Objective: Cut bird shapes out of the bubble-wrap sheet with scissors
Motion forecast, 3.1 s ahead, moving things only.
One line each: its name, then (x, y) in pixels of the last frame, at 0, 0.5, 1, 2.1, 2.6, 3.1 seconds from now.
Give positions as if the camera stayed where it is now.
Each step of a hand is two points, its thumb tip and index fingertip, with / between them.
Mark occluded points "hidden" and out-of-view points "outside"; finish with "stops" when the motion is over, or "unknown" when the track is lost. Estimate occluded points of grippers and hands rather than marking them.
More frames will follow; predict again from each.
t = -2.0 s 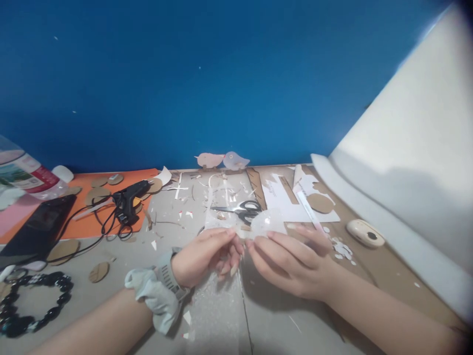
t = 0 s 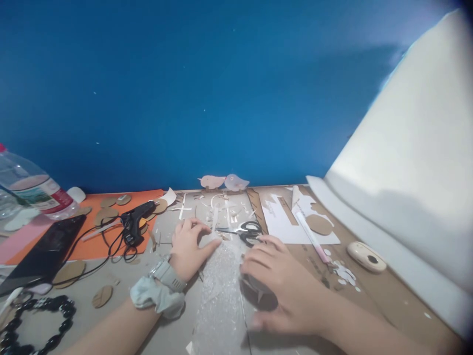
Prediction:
black-handled scissors: (243, 232) (243, 234) (243, 240) (264, 224) (244, 245) (244, 249)
narrow translucent white strip: (215, 221) (215, 214) (207, 204) (203, 204) (206, 209) (213, 211)
left hand: (216, 238)/(210, 233) (210, 230)/(210, 231) (206, 223)/(207, 221) (204, 221)/(203, 222) (204, 220)/(206, 229) (209, 226)/(210, 236)
right hand: (247, 305)/(247, 279) (259, 243)/(251, 235) (255, 247)/(253, 241) (267, 232)/(262, 226) (250, 262)/(247, 258) (249, 265)/(246, 262)

